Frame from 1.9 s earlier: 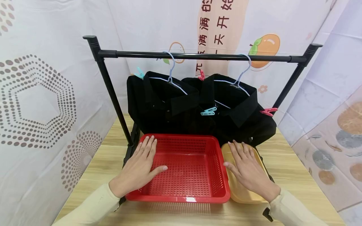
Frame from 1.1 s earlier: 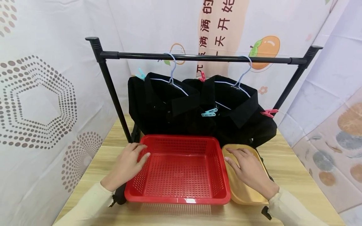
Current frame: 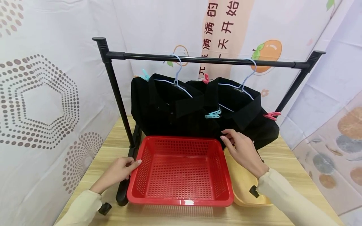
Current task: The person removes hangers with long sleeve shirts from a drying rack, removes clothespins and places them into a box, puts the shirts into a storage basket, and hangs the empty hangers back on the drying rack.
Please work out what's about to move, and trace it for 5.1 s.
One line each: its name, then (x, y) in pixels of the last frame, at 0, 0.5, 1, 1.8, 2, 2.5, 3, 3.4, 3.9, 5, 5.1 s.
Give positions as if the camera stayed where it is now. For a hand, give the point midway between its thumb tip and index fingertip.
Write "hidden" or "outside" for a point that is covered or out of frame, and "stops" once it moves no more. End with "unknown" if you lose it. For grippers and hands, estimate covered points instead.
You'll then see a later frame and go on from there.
black long sleeve shirt: (170, 116) (170, 116) (170, 116) (170, 116) (173, 116) (179, 113) (178, 125) (177, 136) (176, 141) (176, 161) (176, 161)
light blue hanger: (176, 83) (176, 83) (176, 83) (175, 83) (178, 82) (186, 77) (186, 97) (184, 109) (185, 115) (178, 150) (178, 150)
teal clothespin: (213, 115) (213, 115) (213, 115) (215, 114) (220, 112) (236, 109) (240, 123) (241, 132) (240, 141) (225, 167) (225, 167)
teal clothespin: (145, 76) (145, 76) (145, 76) (143, 78) (146, 79) (147, 75) (142, 102) (139, 116) (138, 121) (142, 159) (142, 159)
left hand: (134, 168) (135, 171) (134, 175) stops
right hand: (222, 137) (218, 128) (213, 127) (215, 124) (220, 121) (233, 115) (238, 134) (241, 145) (240, 153) (226, 179) (225, 178)

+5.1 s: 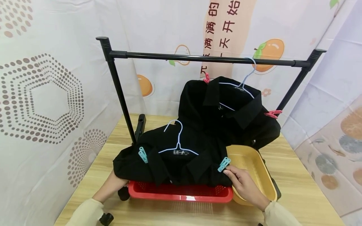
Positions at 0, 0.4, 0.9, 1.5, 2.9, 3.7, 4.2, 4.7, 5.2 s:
teal clothespin: (224, 164) (225, 163) (225, 163) (225, 160) (221, 159) (220, 159) (220, 161) (222, 160) (226, 149)
left hand: (129, 176) (116, 155) (138, 161) (135, 170) (137, 164) stops
right hand: (225, 176) (226, 175) (225, 175) (226, 171) (223, 162) (223, 162) (223, 162) (227, 160) (231, 152)

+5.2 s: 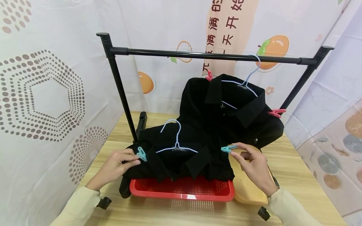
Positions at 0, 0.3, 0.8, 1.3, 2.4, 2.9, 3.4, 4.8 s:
teal clothespin: (228, 149) (227, 149) (230, 150) (239, 150) (251, 153) (261, 161) (263, 167) (256, 178)
right hand: (233, 152) (231, 151) (235, 151) (243, 152) (256, 157) (263, 163) (264, 167) (258, 171)

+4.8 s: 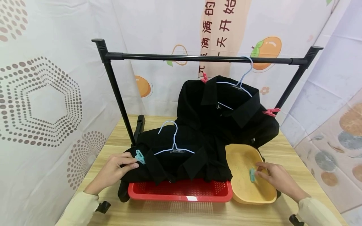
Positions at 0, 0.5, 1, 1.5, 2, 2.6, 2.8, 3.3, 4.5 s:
right hand: (255, 170) (248, 167) (241, 164) (233, 160) (224, 158) (213, 163) (209, 164) (198, 166) (168, 169)

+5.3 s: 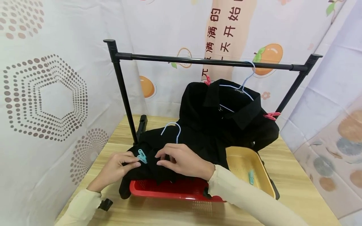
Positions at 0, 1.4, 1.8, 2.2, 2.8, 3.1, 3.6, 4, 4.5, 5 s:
teal clothespin: (142, 156) (140, 156) (140, 154) (140, 155) (140, 161) (137, 160) (146, 160) (156, 159) (167, 159) (173, 158)
right hand: (155, 163) (133, 156) (135, 157) (135, 159) (133, 159) (130, 160) (141, 161) (153, 159) (165, 158) (173, 158)

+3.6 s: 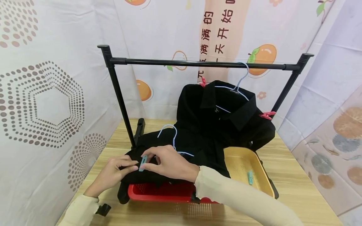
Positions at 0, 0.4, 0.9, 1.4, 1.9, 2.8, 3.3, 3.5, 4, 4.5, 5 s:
teal clothespin: (143, 163) (153, 162) (164, 161) (170, 160) (178, 159) (193, 159) (201, 157) (205, 157) (214, 157) (224, 159) (235, 161)
right hand: (138, 164) (150, 162) (162, 161) (170, 160) (178, 159) (195, 160) (203, 158) (207, 158) (217, 157) (227, 158) (237, 161)

